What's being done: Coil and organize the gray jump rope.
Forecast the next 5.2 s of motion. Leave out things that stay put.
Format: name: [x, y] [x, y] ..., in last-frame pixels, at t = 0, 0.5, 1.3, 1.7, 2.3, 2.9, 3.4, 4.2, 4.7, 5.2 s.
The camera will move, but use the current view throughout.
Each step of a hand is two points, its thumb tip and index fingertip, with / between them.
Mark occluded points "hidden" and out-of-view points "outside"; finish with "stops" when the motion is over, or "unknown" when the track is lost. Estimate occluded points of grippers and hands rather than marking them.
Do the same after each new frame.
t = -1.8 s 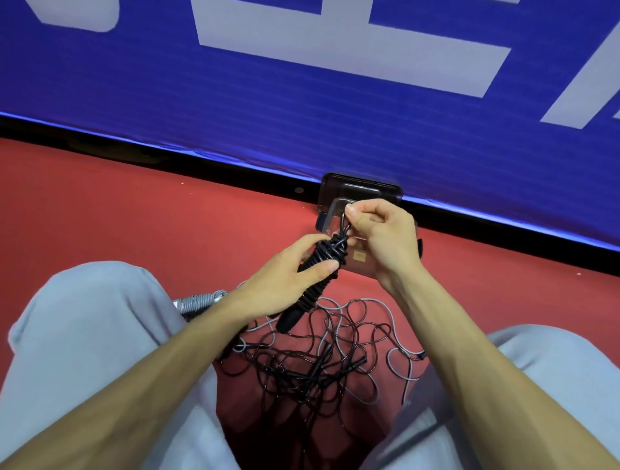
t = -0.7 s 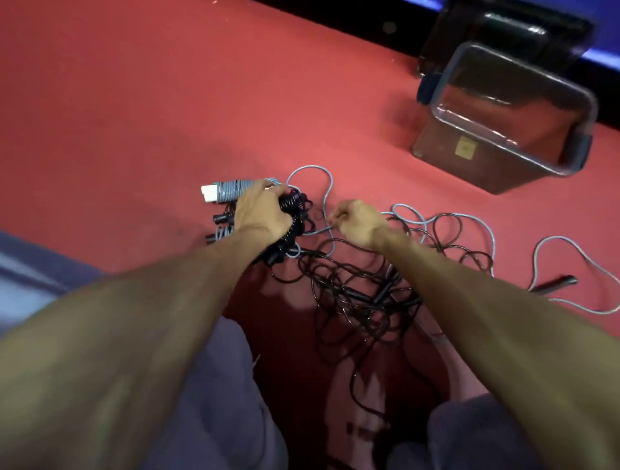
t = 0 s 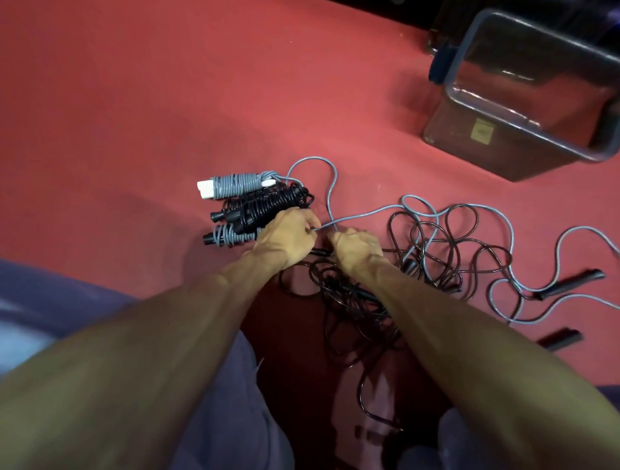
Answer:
coiled black jump rope: [337, 249] [374, 264] stops
gray jump rope with black handles: [327, 231] [339, 211] hidden hidden hidden hidden hidden outside hidden outside
left hand: [308, 228]/[322, 226] [327, 220]/[338, 211] unknown
right hand: [337, 240]/[332, 234] [355, 205]/[353, 205] unknown

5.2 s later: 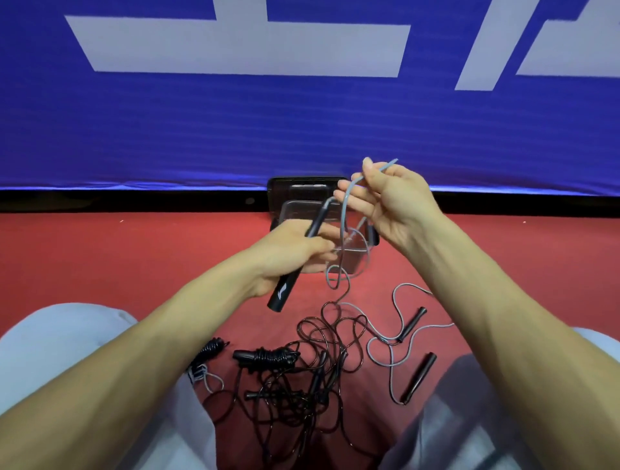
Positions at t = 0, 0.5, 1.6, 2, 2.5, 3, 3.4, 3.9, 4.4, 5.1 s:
gray jump rope with black handles: [329, 228] [342, 236] [313, 205] [332, 200] [265, 174] [288, 177] [292, 178] [232, 173] [309, 202] [300, 203]
left hand: [331, 246]/[350, 239] [351, 243]/[356, 253] [307, 191]/[328, 194] [334, 202]/[342, 210] [238, 129]/[252, 135] [285, 177]/[301, 173] [289, 170]/[300, 168] [226, 149]/[234, 148] [313, 216]/[329, 211] [306, 163]/[315, 163]
right hand: [360, 162]/[364, 169] [347, 157]/[350, 170] [355, 158]/[344, 150] [377, 140]/[366, 148] [317, 211]/[308, 224] [357, 149]/[346, 139] [367, 140]/[341, 146] [271, 245]/[271, 252] [349, 155]/[346, 149] [326, 191]/[305, 207]

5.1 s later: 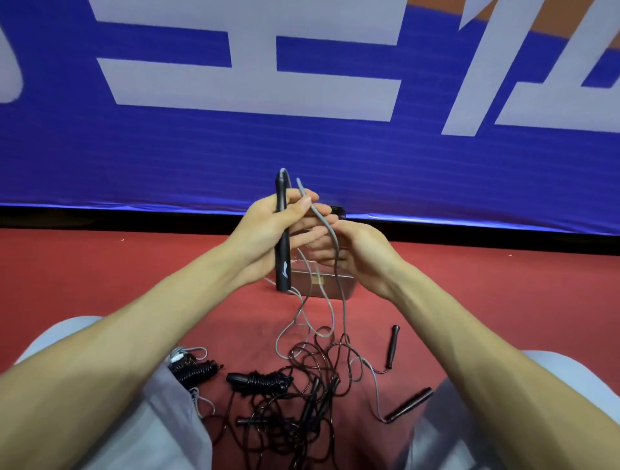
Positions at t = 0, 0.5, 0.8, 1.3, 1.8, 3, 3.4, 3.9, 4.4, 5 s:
gray jump rope with black handles: [302, 233] [292, 224] [328, 250] [312, 231] [279, 213] [290, 225] [281, 223] [315, 233] [313, 227] [346, 2]
left hand: [310, 199]/[318, 199] [283, 186]/[293, 189] [328, 263]/[343, 251] [317, 208]/[325, 212] [268, 161]/[273, 163] [289, 180]/[290, 183] [273, 170]/[281, 172] [318, 234]/[334, 222] [325, 207]/[323, 220] [327, 2]/[298, 11]
right hand: [325, 223]/[306, 236] [326, 232]/[315, 243] [345, 200]/[342, 196] [345, 196]/[332, 208] [296, 215]/[289, 239] [327, 225]/[313, 213] [311, 239]/[306, 237] [362, 194]/[362, 179] [343, 184]/[354, 201] outside/[375, 27]

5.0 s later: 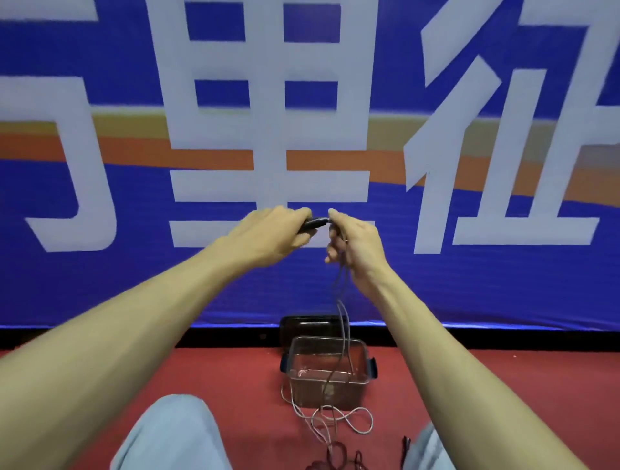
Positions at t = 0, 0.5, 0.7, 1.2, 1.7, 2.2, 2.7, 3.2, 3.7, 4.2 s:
gray jump rope with black handles: [320, 225] [314, 122] [317, 120] [259, 134] [265, 196] [311, 260] [319, 257] [277, 201] [293, 253] [320, 267]
left hand: [312, 224]/[299, 225] [304, 153]/[298, 148] [315, 140]/[295, 159] [272, 130]/[276, 158] [279, 192]/[257, 215] [318, 264]/[284, 277] [297, 244]/[298, 261] [261, 200]/[273, 223] [295, 230]/[255, 263] [316, 276]/[302, 289]
right hand: [328, 212]/[332, 237] [335, 84]/[336, 115] [354, 72]/[346, 105] [307, 208]/[316, 236] [302, 261]/[305, 282] [310, 245]/[321, 231] [335, 220]/[323, 224] [299, 271]/[295, 278] [297, 238]/[303, 229] [330, 242]/[323, 250]

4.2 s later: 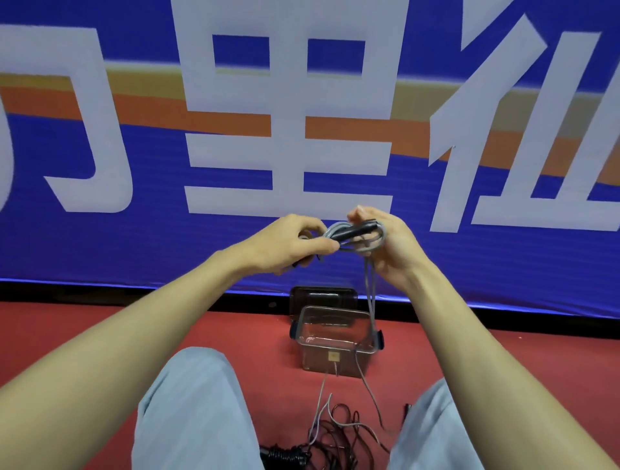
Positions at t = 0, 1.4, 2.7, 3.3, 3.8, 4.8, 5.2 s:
gray jump rope with black handles: [344, 235] [321, 303] [307, 276] [334, 325] [324, 273] [328, 314] [326, 303]
left hand: [340, 243]/[324, 256] [324, 320]/[316, 297] [309, 291]/[299, 271] [347, 339]/[331, 321] [323, 272]/[329, 252] [320, 332]/[317, 308] [325, 311]/[326, 285]
right hand: [354, 211]/[347, 219] [331, 300]/[333, 295] [327, 323]/[328, 326] [335, 298]/[340, 290] [341, 276]/[334, 291] [339, 299]/[343, 303] [344, 285]/[350, 296]

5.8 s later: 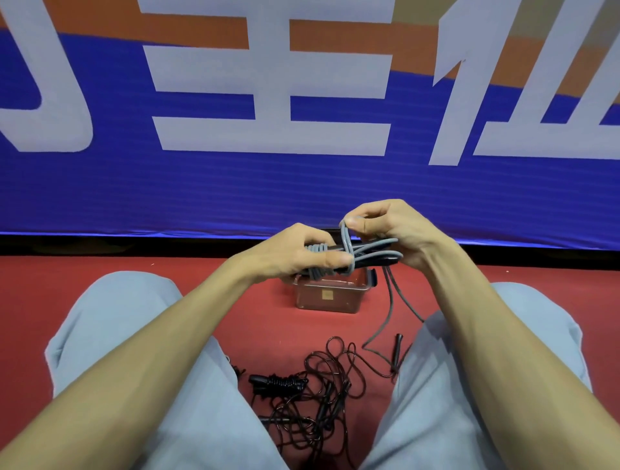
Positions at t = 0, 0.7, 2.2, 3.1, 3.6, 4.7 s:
gray jump rope with black handles: [344, 256] [300, 195] [322, 206] [310, 243] [322, 246] [318, 256]
left hand: [356, 262]/[334, 270] [290, 192]/[300, 166] [321, 220]/[327, 179] [299, 261]/[314, 234] [333, 263]/[322, 256] [318, 273]/[312, 261]
right hand: [344, 225]/[343, 229] [323, 244]/[335, 271] [339, 209]/[338, 224] [327, 224]/[324, 224] [336, 223]/[338, 228] [321, 235]/[328, 227]

